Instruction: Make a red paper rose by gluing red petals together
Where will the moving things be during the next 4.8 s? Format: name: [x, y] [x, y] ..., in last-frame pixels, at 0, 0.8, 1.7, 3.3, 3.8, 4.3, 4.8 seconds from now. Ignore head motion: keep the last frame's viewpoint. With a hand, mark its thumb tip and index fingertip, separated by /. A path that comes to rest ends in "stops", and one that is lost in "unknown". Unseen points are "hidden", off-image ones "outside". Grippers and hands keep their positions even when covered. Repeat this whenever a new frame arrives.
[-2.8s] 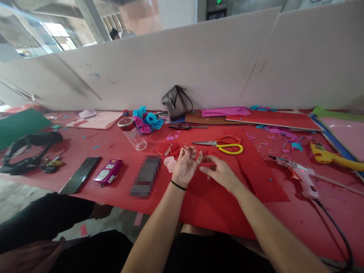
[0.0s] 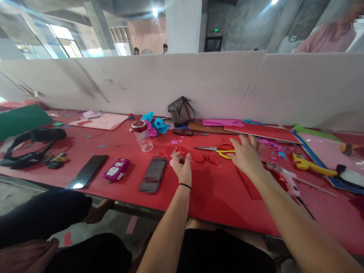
rolled red paper rose bud: hidden [183, 156] [188, 157] hidden [204, 173] stops
red paper petal: [197, 158] [190, 147] [197, 155] [210, 163] [215, 176] stops
right hand: [228, 149]/[227, 147] [189, 143]/[187, 143] [199, 154]/[201, 151] [212, 160]/[215, 155] [218, 175]/[220, 165] [216, 177]/[218, 169] [218, 173]/[217, 169]

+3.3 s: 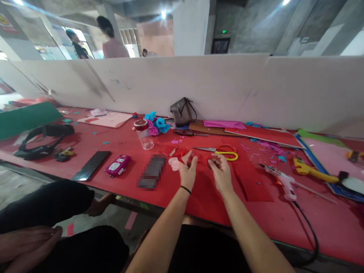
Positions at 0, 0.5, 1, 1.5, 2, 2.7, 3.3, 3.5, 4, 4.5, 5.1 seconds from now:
scissors with yellow and red handles: [221, 152] [221, 152] [221, 152] [221, 152] [221, 152] [221, 152] [226, 146] [243, 169] [239, 204] [239, 209] [245, 214]
rolled red paper rose bud: hidden [200, 172] [199, 170] [199, 171] [200, 173] [195, 169] [193, 169] [193, 168] hidden hidden hidden
red paper petal: [207, 162] [211, 177] [210, 174] [210, 175] [212, 178] [205, 172] [203, 171] [203, 172] [215, 176] [218, 180] [218, 180]
right hand: [209, 159]/[212, 156] [213, 175]/[217, 166] [212, 176]/[215, 169] [214, 173]/[213, 169] [214, 173]/[215, 172] [224, 157]/[222, 156] [229, 144]/[233, 140] [237, 176]/[235, 164] [235, 204]/[226, 196] [233, 208]/[224, 201] [239, 213]/[229, 207]

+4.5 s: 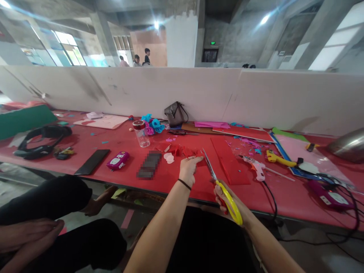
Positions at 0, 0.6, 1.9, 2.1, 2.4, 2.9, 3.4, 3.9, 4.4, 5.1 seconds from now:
scissors with yellow and red handles: [220, 186] [222, 187] [208, 146] stops
pink hot glue gun: [256, 166] [256, 166] [256, 166] [256, 166] [256, 166] [256, 166] [256, 166] [256, 166] [241, 167] [219, 168]
rolled red paper rose bud: hidden hidden [190, 158] [191, 158] [191, 154] [193, 150] [194, 149] [192, 152] stops
red paper petal: [202, 162] [202, 162] [199, 157] [200, 157] [199, 155] [203, 156] [202, 156] [201, 165] [201, 165] [198, 167]
left hand: [205, 155]/[197, 161] [205, 155]/[197, 161] [200, 158]/[199, 158] [201, 159]/[199, 155] [200, 159]/[198, 153] [196, 155]/[198, 156] [197, 153]/[200, 154] [199, 158]/[198, 158] [200, 162]/[200, 162] [199, 165]/[201, 163]
right hand: [214, 185]/[210, 183] [217, 185]/[213, 187] [210, 148]/[210, 145] [211, 144]/[209, 143] [203, 155]/[201, 152] [205, 156]/[205, 160] [204, 156]/[205, 161] [233, 162]/[234, 162] unknown

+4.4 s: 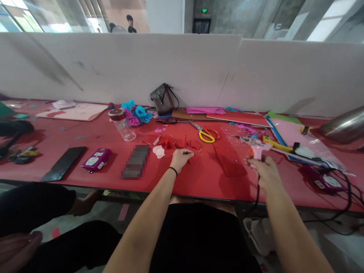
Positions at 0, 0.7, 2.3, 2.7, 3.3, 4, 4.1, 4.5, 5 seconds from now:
pink hot glue gun: [239, 157] [215, 161] [222, 157] [250, 147] stops
rolled red paper rose bud: [185, 144] [186, 144] [189, 144] [187, 148] [186, 146] [186, 131] [187, 131] [194, 132] [196, 135]
red paper petal: [192, 160] [191, 163] [193, 158] [188, 160] [183, 149] [200, 130] [201, 129] stops
left hand: [194, 155]/[194, 154] [193, 157]/[195, 155] [193, 159]/[195, 156] [193, 157]/[196, 155] [190, 154]/[189, 144] [188, 137]/[192, 138] [189, 136]/[192, 139] [196, 138]/[194, 141] [197, 140]/[198, 144]

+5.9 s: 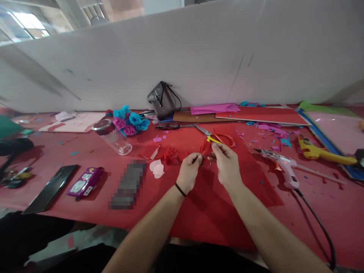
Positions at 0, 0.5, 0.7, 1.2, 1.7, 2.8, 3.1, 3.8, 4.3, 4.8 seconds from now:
rolled red paper rose bud: [202, 149] [200, 148] [201, 148] [203, 148] [193, 145] [192, 145] [190, 145] [193, 145] [192, 145] [190, 146]
left hand: [204, 156]/[206, 159] [204, 155]/[204, 161] [205, 155]/[206, 159] [205, 159]/[203, 157] [197, 155]/[194, 153] [196, 152]/[194, 152] [195, 151]/[192, 152] [196, 153]/[194, 152] [195, 154]/[194, 156] [194, 155]/[191, 159]
right hand: [212, 143]/[212, 147] [203, 154]/[211, 143] [203, 154]/[211, 144] [204, 152]/[212, 143] [196, 158]/[197, 155] [195, 162]/[191, 162] [196, 161]/[192, 162] [194, 163]/[189, 161] [193, 164]/[189, 164] [192, 165]/[189, 167]

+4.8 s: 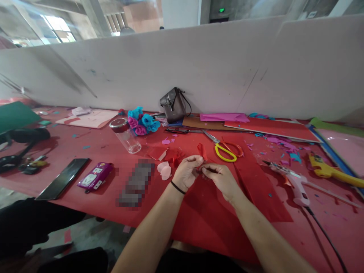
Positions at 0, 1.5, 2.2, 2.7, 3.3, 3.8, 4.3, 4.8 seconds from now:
rolled red paper rose bud: [201, 151] [198, 152] [204, 153] [201, 154] [205, 156] [205, 155] [211, 159] [209, 156]
left hand: [205, 160]/[201, 163] [206, 161]/[197, 161] [205, 160]/[203, 159] [206, 162]/[199, 162] [209, 163]/[204, 163] [210, 161]/[205, 161] [215, 164]/[209, 164] [214, 163]/[212, 165]
right hand: [201, 170]/[198, 172] [202, 170]/[197, 171] [203, 168]/[198, 170] [200, 170]/[196, 167] [200, 169]/[195, 169] [210, 163]/[214, 156] [212, 162]/[212, 164] [220, 159]/[219, 160]

